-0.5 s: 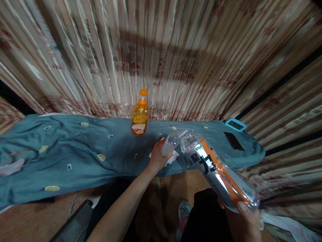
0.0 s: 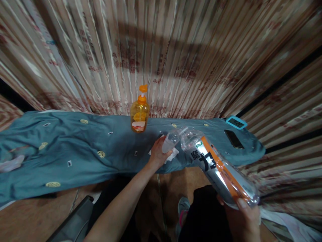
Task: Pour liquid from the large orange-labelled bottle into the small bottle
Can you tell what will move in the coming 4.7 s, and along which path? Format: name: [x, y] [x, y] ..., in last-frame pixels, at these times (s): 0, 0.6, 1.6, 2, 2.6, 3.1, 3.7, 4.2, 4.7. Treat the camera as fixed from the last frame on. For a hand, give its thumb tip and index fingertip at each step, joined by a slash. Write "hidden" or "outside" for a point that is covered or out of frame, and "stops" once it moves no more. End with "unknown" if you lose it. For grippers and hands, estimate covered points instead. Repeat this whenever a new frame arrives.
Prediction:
large clear bottle with orange and silver label: [221, 171] [222, 171] [222, 171] [220, 171] [216, 172] [213, 172] [210, 175] [209, 174] [209, 177]
right hand: [236, 195]/[233, 182] [235, 194]/[234, 181] [234, 194]/[233, 181] [231, 197]/[233, 183] [225, 197]/[233, 179] [228, 199]/[228, 179] [232, 201]/[227, 184] [230, 201]/[224, 180] [226, 206]/[223, 190]

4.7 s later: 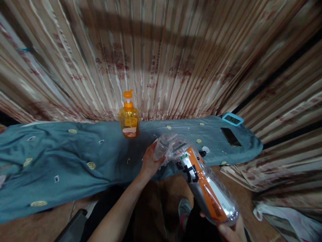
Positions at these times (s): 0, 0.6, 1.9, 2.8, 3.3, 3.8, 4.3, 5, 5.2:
right hand: [220, 219]/[218, 198] [220, 223]/[220, 190] [218, 219]/[218, 191] [219, 224]/[220, 193] [216, 221]/[219, 191] [217, 219]/[219, 192] [221, 228]/[217, 194] [221, 230]/[221, 194] [222, 237]/[218, 195]

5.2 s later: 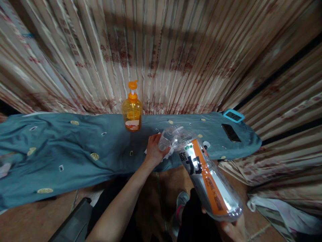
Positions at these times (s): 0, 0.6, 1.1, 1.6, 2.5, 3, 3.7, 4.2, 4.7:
right hand: [223, 220]/[219, 185] [217, 220]/[216, 185] [221, 219]/[219, 185] [221, 219]/[218, 188] [220, 215]/[220, 184] [220, 214]/[219, 187] [221, 216]/[219, 189] [224, 216]/[223, 189] [222, 216]/[223, 191]

